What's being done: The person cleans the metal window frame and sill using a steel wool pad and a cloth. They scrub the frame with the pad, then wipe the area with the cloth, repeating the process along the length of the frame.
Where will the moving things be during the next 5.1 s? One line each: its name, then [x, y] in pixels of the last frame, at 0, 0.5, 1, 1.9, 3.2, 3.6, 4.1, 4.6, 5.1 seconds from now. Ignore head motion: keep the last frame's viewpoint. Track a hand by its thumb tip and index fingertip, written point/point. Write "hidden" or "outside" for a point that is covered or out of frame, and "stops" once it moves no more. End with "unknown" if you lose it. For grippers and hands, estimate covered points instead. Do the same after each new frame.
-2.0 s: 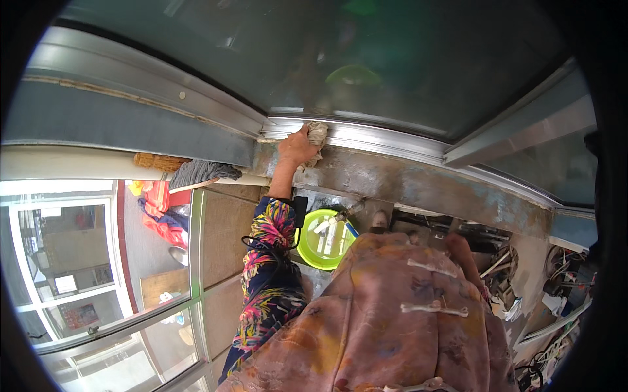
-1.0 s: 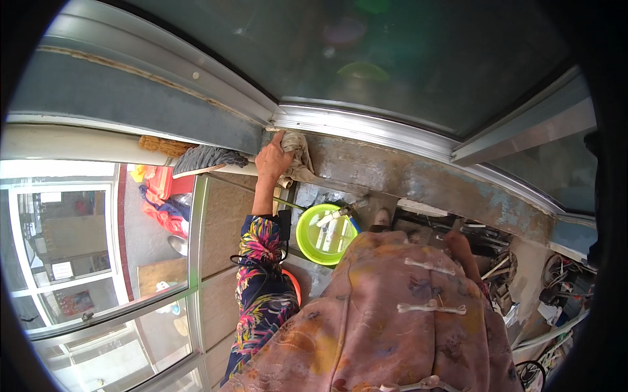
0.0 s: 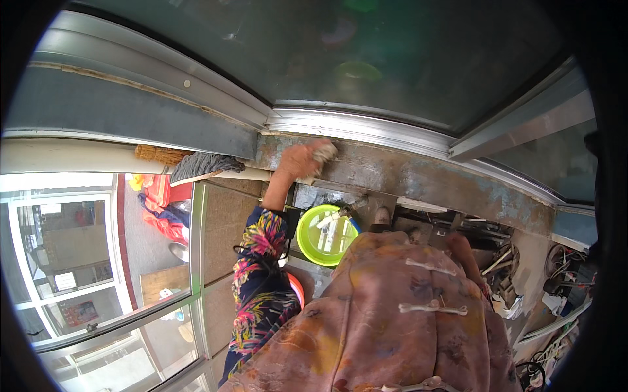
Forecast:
beige cleaning cloth: [320, 157] [308, 136] [360, 152] [328, 138] [316, 138] [325, 140] [334, 182] [335, 142] [432, 182]
left hand: [320, 164]/[326, 143] [299, 137]/[287, 123] [351, 161]/[354, 144] [320, 136]/[317, 119] [308, 138]/[311, 122] [324, 137]/[322, 119] [325, 185]/[334, 174] [343, 154]/[334, 144] [443, 197]/[451, 189]

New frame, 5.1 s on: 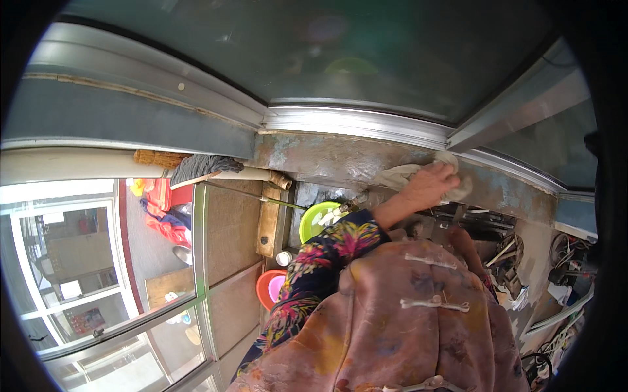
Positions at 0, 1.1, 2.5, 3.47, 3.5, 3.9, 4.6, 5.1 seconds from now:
beige cleaning cloth: [432, 174] [260, 152] [265, 145] [354, 155] [372, 158] [495, 194] [371, 176] [529, 222]
left hand: [443, 189]/[450, 181] [263, 141]/[234, 139] [272, 148]/[261, 141] [373, 172]/[361, 162] [391, 177]/[381, 164] [489, 204]/[495, 199] [372, 187]/[366, 173] [501, 243]/[514, 217]
right hand: [448, 233]/[449, 237] [455, 232]/[456, 233] [456, 237]/[455, 238] [458, 253]/[458, 258] [459, 253]/[459, 258] [481, 267]/[480, 269] [482, 236]/[480, 224] [544, 221]/[543, 209]

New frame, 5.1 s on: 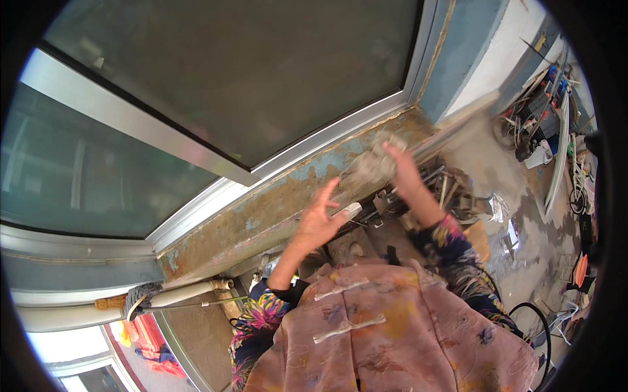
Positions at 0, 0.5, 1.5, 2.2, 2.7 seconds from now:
beige cleaning cloth: [374, 164] [413, 117] [402, 132] [382, 130] [303, 173]
left hand: [345, 211]/[335, 181] [277, 310]/[276, 304] [294, 356]/[295, 354] [289, 337]/[290, 332] [289, 333]/[291, 328]
right hand: [388, 145]/[381, 138] [405, 119]/[416, 113] [398, 121]/[407, 115] [400, 113]/[398, 112] [291, 175]/[292, 167]

